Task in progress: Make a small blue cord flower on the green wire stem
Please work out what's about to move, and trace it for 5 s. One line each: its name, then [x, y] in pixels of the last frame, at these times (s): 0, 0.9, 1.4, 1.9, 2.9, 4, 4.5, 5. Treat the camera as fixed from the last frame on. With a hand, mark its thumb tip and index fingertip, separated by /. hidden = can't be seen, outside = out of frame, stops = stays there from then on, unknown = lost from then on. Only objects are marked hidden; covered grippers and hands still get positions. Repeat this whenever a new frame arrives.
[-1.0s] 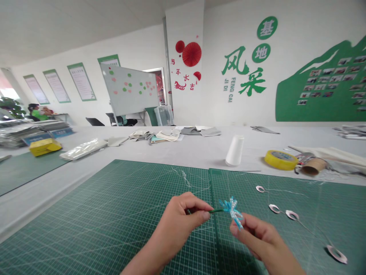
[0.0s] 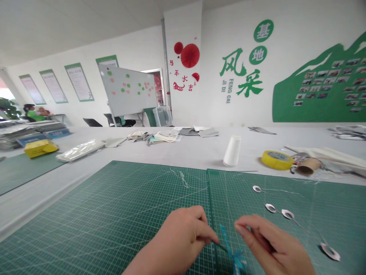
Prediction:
blue cord flower on green wire stem: [234, 257] [231, 222] [217, 208] [236, 261] [228, 215] [220, 206] [220, 207] [228, 239]
left hand: [206, 237]/[224, 246] [207, 226]/[220, 222] [197, 210]/[207, 211] [208, 238]/[226, 249] [211, 227]/[220, 223] [209, 222]/[214, 216] [199, 211]/[211, 211] [195, 227]/[217, 233]

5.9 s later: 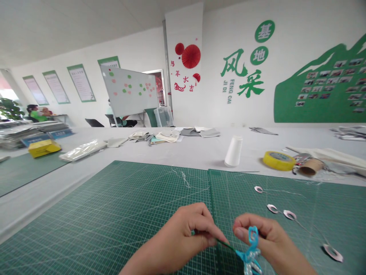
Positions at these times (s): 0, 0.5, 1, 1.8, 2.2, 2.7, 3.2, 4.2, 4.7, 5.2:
blue cord flower on green wire stem: [248, 257] [219, 202] [229, 234] [246, 251] [224, 211] [215, 202] [233, 241] [217, 202] [219, 214] [233, 246]
left hand: [216, 240]/[234, 246] [200, 208]/[211, 207] [202, 224]/[221, 230] [216, 238]/[233, 241] [203, 215]/[216, 213] [193, 205]/[207, 203] [200, 227]/[223, 235] [198, 209]/[211, 206] [195, 214]/[213, 212] [201, 234]/[226, 240]
right hand: [232, 228]/[235, 238] [226, 236]/[226, 244] [241, 233]/[236, 231] [230, 231]/[234, 240] [224, 229]/[229, 242] unknown

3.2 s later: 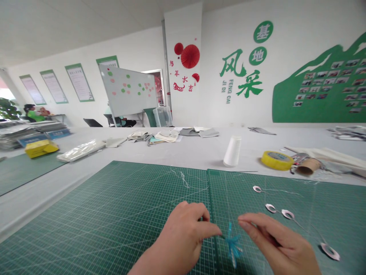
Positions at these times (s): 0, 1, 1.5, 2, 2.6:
blue cord flower on green wire stem: [231, 241] [216, 203] [217, 214] [231, 246] [241, 244]
left hand: [199, 228]/[222, 236] [196, 209]/[210, 206] [194, 214]/[212, 212] [199, 235]/[225, 240] [213, 234]/[236, 235]
right hand: [242, 226]/[237, 224] [223, 236]/[224, 248] unknown

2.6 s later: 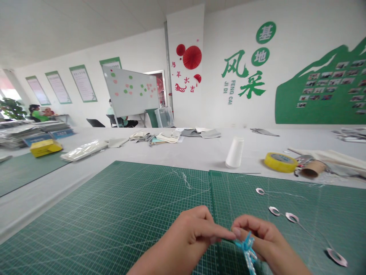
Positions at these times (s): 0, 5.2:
blue cord flower on green wire stem: [245, 247] [238, 258]
left hand: [216, 235]/[240, 237] [219, 248]/[234, 256]
right hand: [231, 228]/[234, 238] [238, 222]/[236, 229]

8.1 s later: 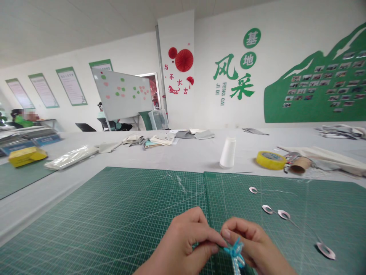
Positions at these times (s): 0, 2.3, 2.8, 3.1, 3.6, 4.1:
blue cord flower on green wire stem: [234, 253] [213, 218] [214, 220] [219, 226] [232, 263] [227, 234]
left hand: [216, 248]/[229, 247] [206, 224]/[211, 226] [200, 224]/[210, 226] [201, 228]/[214, 231] [214, 251]/[221, 259] [212, 233]/[218, 237]

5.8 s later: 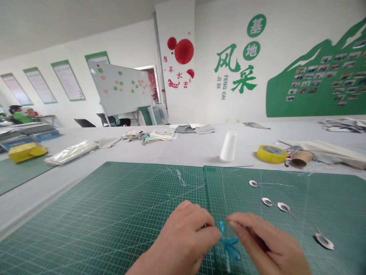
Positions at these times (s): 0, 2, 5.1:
blue cord flower on green wire stem: [226, 244] [197, 192] [218, 228]
left hand: [206, 230]/[220, 241] [188, 196]/[193, 198] [204, 223]/[212, 232]
right hand: [233, 226]/[228, 224] [251, 237]/[247, 220] [230, 226]/[222, 224]

